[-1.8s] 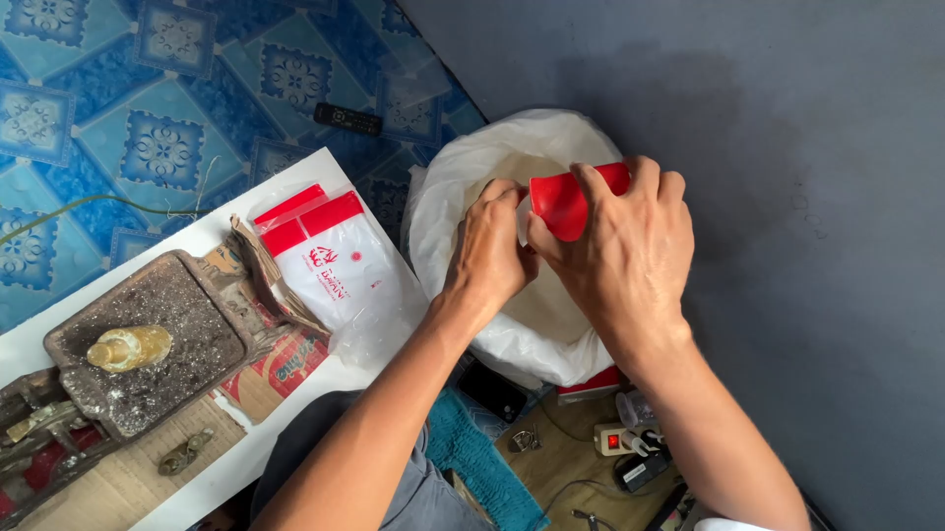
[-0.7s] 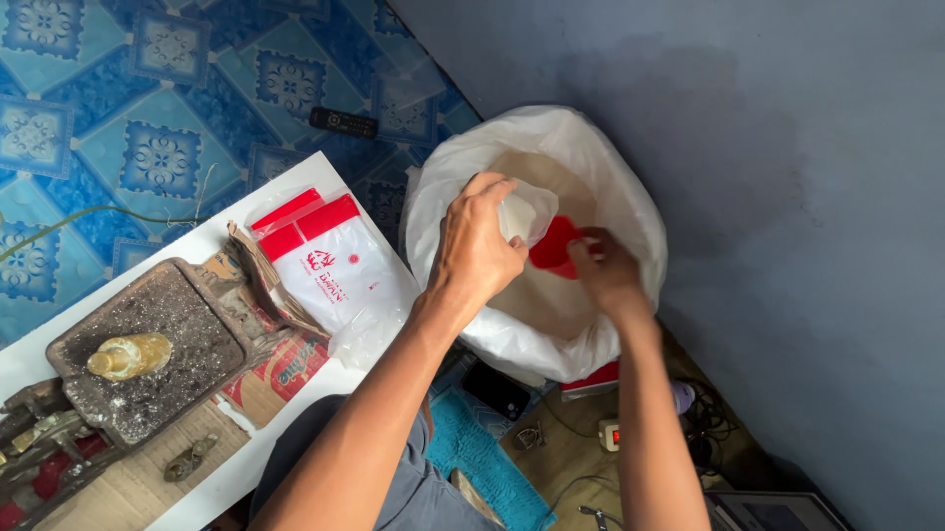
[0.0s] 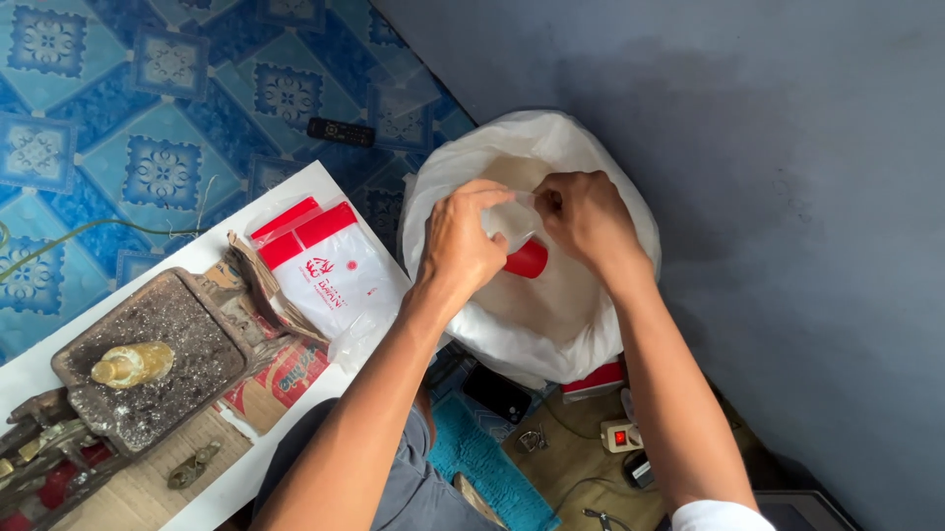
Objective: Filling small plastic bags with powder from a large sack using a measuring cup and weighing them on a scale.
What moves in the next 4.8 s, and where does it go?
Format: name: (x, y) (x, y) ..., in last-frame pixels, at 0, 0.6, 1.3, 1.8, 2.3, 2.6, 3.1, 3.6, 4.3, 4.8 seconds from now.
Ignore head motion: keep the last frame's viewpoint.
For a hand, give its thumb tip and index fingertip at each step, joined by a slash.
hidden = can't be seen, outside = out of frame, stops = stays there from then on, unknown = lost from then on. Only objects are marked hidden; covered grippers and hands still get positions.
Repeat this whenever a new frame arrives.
small clear plastic bag of powder: (514, 223) (509, 227) (514, 230) (507, 229) (519, 226) (521, 225) (475, 223) outside outside outside
left hand: (495, 237)/(511, 206) (475, 231)/(485, 213) (473, 224)/(490, 208) (460, 212)/(487, 198) (471, 205)/(503, 188) (474, 204)/(503, 183) (377, 213)/(422, 188) unknown
right hand: (538, 201)/(537, 199) (549, 206)/(550, 231) (551, 212)/(550, 204) (544, 215)/(559, 207) (565, 217)/(581, 202) (570, 213)/(585, 198) (532, 212)/(536, 186) outside outside outside

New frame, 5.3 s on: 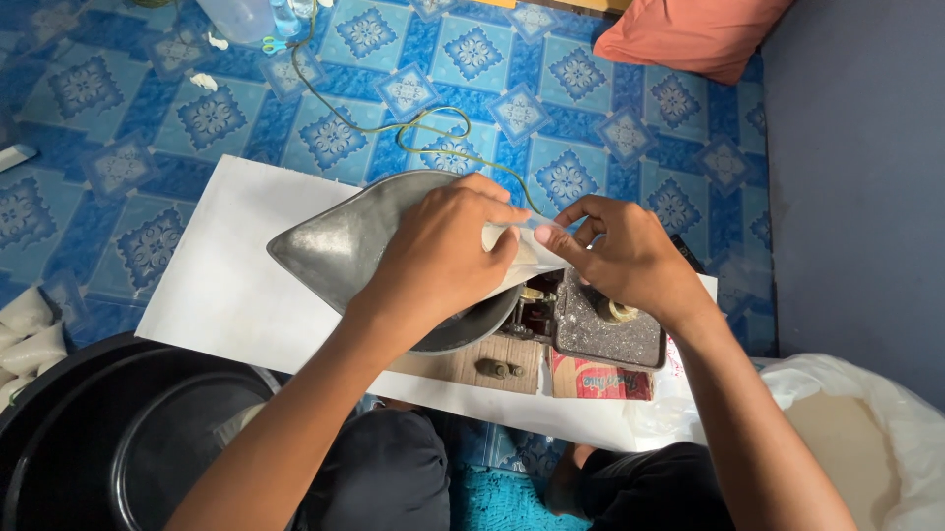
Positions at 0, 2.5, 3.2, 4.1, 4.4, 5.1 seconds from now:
red plastic measuring cup: hidden (837, 462) (899, 479) (550, 211) (523, 215) (527, 223)
small clear plastic bag of powder: (524, 258) hidden (490, 264) stops
right hand: (541, 234)/(557, 237) (833, 479)/(884, 463) outside/(931, 495) (565, 251)/(556, 171) (527, 270)/(516, 192) (522, 277)/(519, 210)

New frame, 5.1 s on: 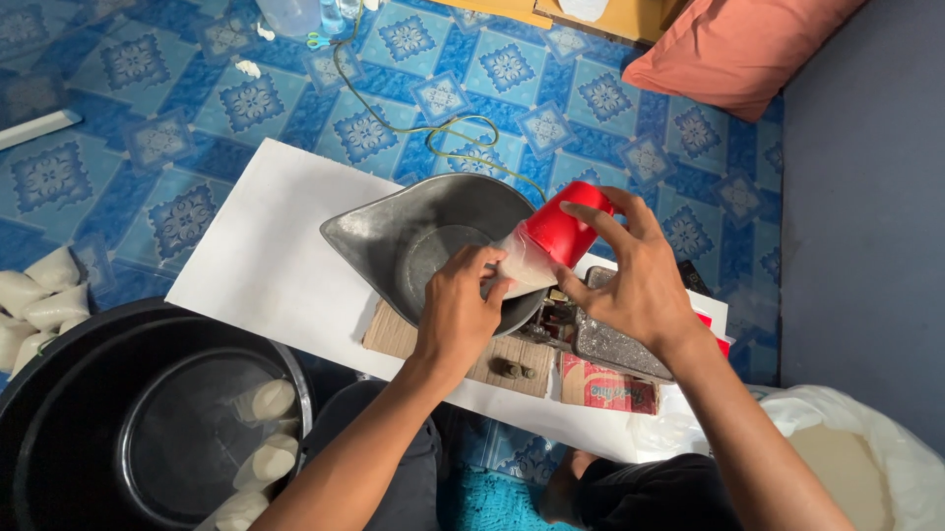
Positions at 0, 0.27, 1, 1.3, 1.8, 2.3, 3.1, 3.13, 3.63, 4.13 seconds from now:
red plastic measuring cup: (567, 224) (559, 230) (555, 237) (564, 234) (577, 227) (592, 219) (666, 215) (669, 216) (679, 231) (673, 234)
small clear plastic bag of powder: (524, 265) (522, 267) (523, 267) (528, 263) (531, 261) (531, 260) (527, 266) (528, 266) (555, 264) (560, 257)
left hand: (508, 283)/(500, 256) (511, 280)/(502, 257) (511, 279)/(500, 254) (508, 280)/(499, 254) (506, 271)/(500, 242) (500, 253)/(493, 232) (531, 214)/(543, 201) (536, 209)/(548, 194) (538, 280)/(541, 258) (551, 286)/(534, 284)
right hand: (563, 271)/(567, 208) (556, 274)/(562, 212) (555, 266)/(561, 208) (575, 246)/(583, 197) (597, 223)/(604, 186) (625, 212)/(610, 190) (717, 209)/(686, 197) (719, 210)/(688, 198) (732, 224)/(698, 212) (723, 229)/(691, 216)

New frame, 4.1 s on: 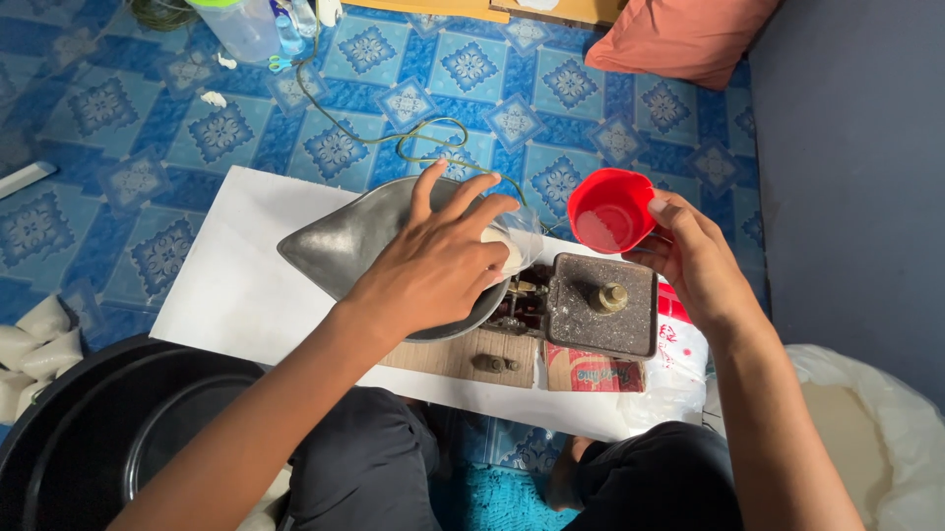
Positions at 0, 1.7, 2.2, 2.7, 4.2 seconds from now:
red plastic measuring cup: (613, 211) (884, 485) (880, 475) (878, 393) (488, 231)
small clear plastic bag of powder: (506, 246) hidden hidden (446, 250) (482, 268)
right hand: (654, 201)/(631, 191) (848, 484)/(902, 485) (838, 482)/(879, 467) (921, 422)/(925, 396) (490, 272)/(485, 214)

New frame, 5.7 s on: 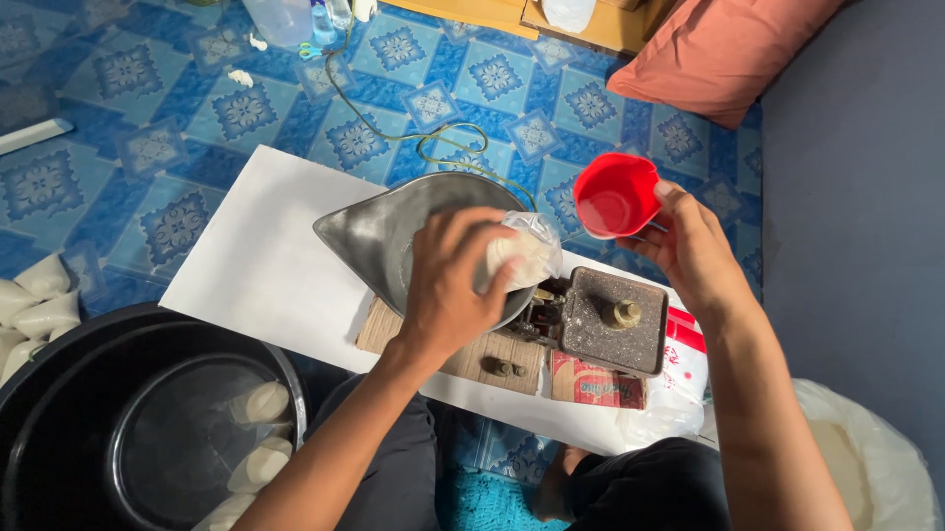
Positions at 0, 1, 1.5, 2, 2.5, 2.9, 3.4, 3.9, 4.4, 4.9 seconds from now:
red plastic measuring cup: (617, 196) (677, 202) (678, 210) (668, 212) (658, 215) (652, 220) (658, 222) stops
small clear plastic bag of powder: (523, 254) (516, 265) (526, 263) (521, 261) (549, 252) (529, 251) stops
left hand: (518, 262)/(513, 237) (543, 240)/(559, 218) (564, 218)/(573, 193) (525, 209)/(542, 197) (546, 267)/(534, 264) (517, 288)/(505, 269) (483, 260)/(480, 255) (487, 263)/(487, 262) stops
right hand: (662, 185)/(635, 177) (732, 192)/(687, 189) (729, 198)/(689, 195) (718, 202)/(680, 201) (711, 206)/(671, 206) (705, 212)/(664, 211) (711, 216)/(668, 212) stops

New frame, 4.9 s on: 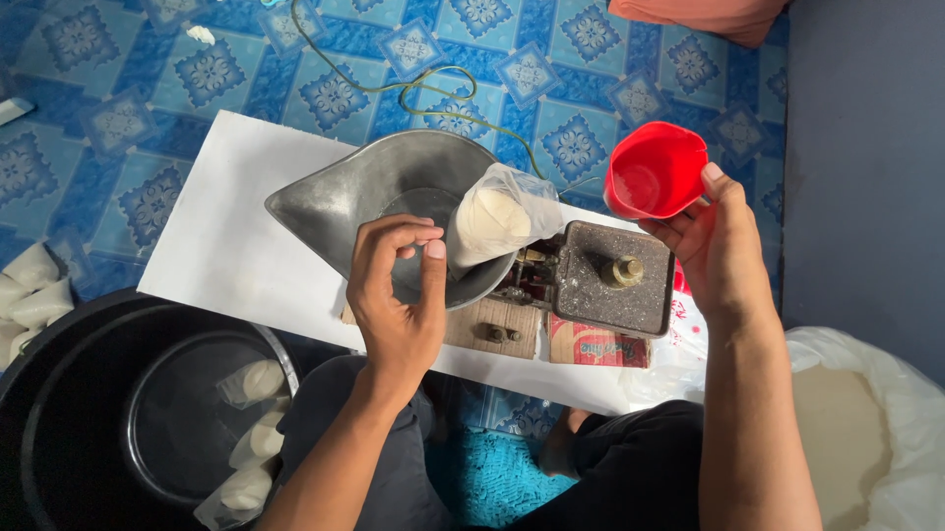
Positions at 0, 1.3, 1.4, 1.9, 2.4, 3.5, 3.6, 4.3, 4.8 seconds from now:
red plastic measuring cup: (656, 173) (653, 174) (652, 173) (650, 173) (649, 174) (575, 150) (576, 148) (568, 149) (577, 151)
right hand: (716, 161)/(669, 160) (713, 163)/(668, 161) (714, 161)/(667, 158) (710, 163)/(665, 161) (698, 168)/(665, 156) (584, 184)/(610, 111) (576, 186)/(607, 112) (557, 192)/(588, 120) (599, 166)/(623, 107)

